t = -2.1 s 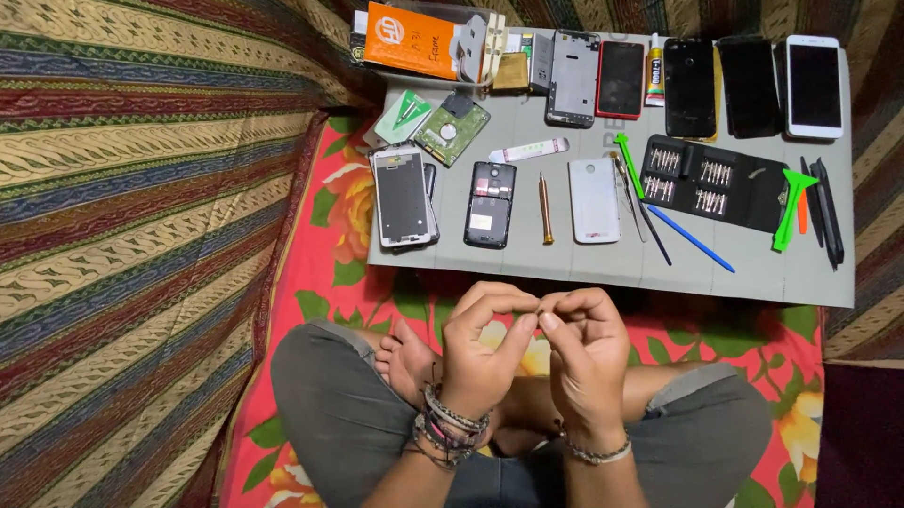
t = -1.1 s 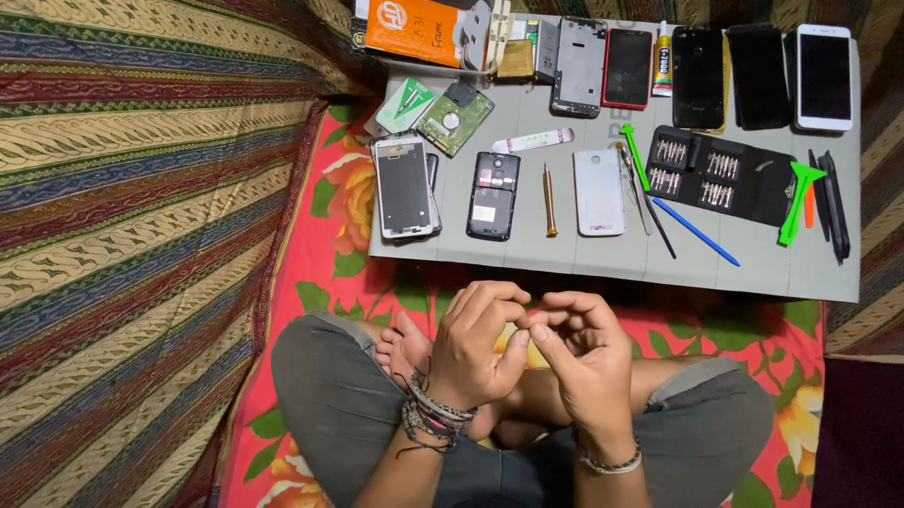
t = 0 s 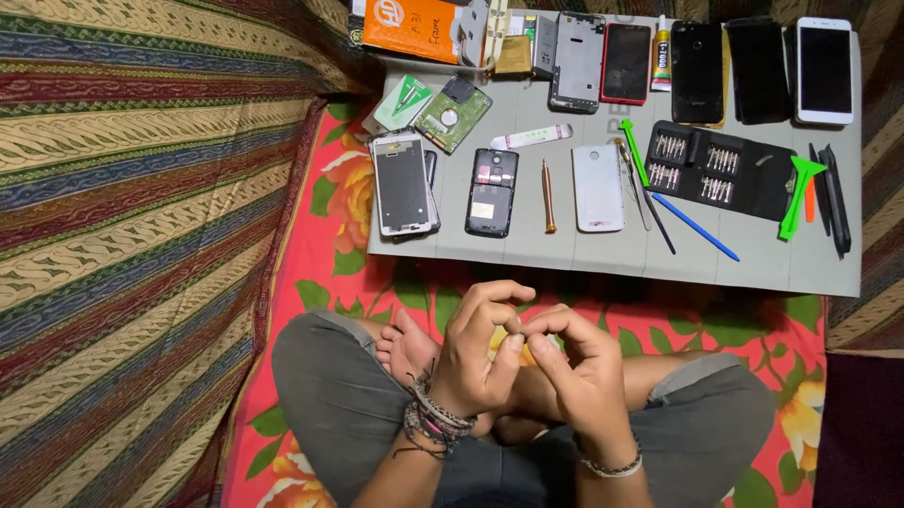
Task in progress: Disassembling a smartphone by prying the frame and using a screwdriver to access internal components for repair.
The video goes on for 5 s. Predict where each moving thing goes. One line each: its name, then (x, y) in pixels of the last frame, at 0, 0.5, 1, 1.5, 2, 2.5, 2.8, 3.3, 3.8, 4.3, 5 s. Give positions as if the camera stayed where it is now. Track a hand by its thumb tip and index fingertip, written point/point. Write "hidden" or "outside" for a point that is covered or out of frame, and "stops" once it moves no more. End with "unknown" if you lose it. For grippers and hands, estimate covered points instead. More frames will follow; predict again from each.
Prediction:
left hand: (519, 339)/(516, 327) (516, 331)/(516, 322) (515, 317)/(519, 314) (519, 319)/(518, 319) (523, 319)/(525, 319) (515, 324)/(509, 326) (508, 324)/(505, 327) (512, 326)/(509, 326) (506, 310)/(508, 310) (495, 315)/(496, 319) (492, 307)/(498, 305)
right hand: (534, 343)/(525, 336) (531, 332)/(526, 328) (524, 320)/(522, 322) (521, 324)/(518, 327) (528, 320)/(523, 324) (522, 328)/(518, 331) (520, 327)/(516, 318) (522, 331)/(521, 328) (522, 335)/(510, 312) (511, 341)/(501, 319) (513, 337)/(504, 306)

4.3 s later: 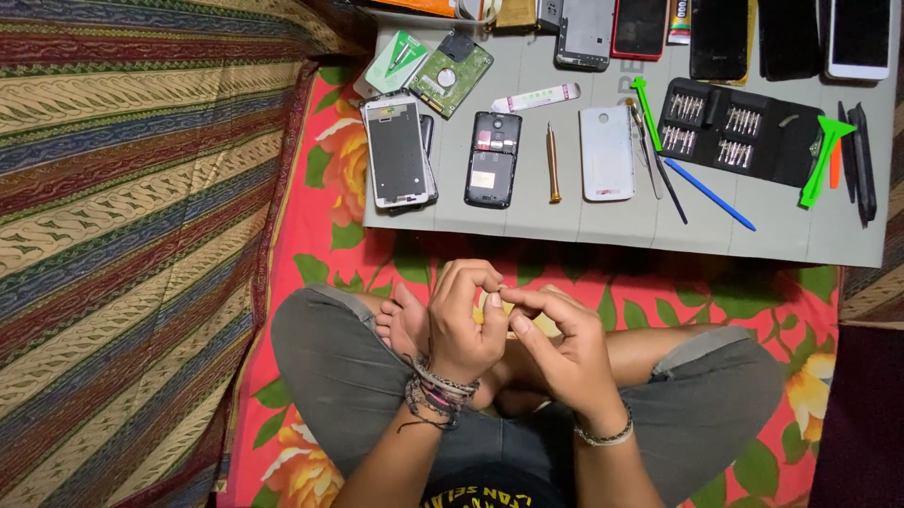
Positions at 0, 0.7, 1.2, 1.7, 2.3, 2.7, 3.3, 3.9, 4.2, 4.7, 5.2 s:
tiny dark phone component: (508, 316) (509, 318) (510, 317) (510, 310) (517, 297) (520, 295) (520, 294) (516, 293) (520, 293) (529, 296) (571, 295)
left hand: (495, 292)/(496, 296) (492, 283)/(499, 281) (499, 286)/(503, 283) (509, 304)/(517, 306) (507, 300)/(523, 296) (509, 298)/(526, 292) (510, 300)/(525, 290) (507, 297)/(524, 288) (513, 299)/(526, 286) (521, 305)/(532, 290) (512, 299)/(525, 285)
right hand: (512, 319)/(501, 297) (514, 315)/(505, 283) (515, 310)/(506, 285) (514, 307)/(507, 295) (527, 298)/(526, 289) (528, 291)/(530, 285) (528, 289)/(530, 286) (525, 288)/(525, 283) (526, 287)/(528, 286) (537, 290)/(534, 285) (576, 299)/(569, 305)

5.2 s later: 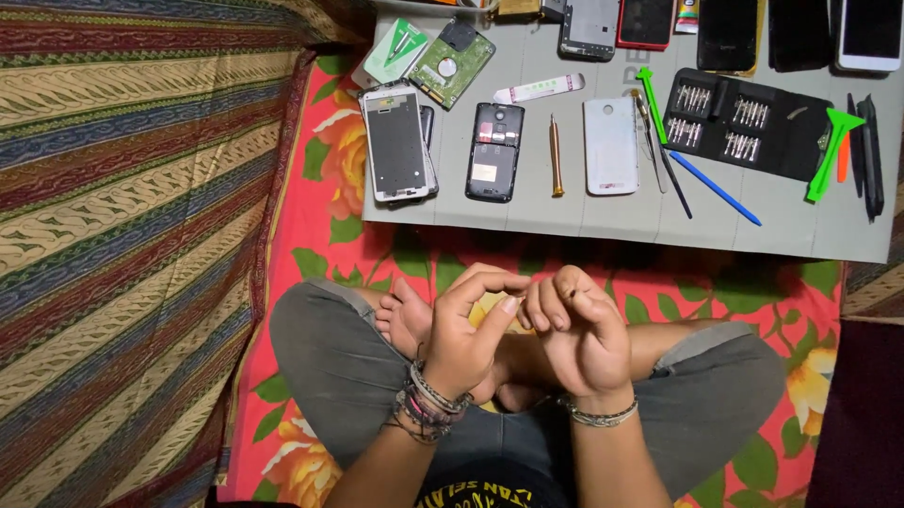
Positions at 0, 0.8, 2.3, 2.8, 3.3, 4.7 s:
tiny dark phone component: (573, 292) (536, 325) (542, 316) (527, 319) (527, 325) (535, 307)
left hand: (514, 297)/(528, 282) (533, 322)/(533, 315) (533, 325)/(535, 310) (520, 319)/(520, 305) (503, 314)/(507, 299) (517, 295)/(521, 279)
right hand: (579, 296)/(572, 301) (543, 329)/(541, 322) (549, 314)/(543, 323) (537, 322)/(529, 326) (533, 323)/(533, 306) (545, 305)/(546, 295)

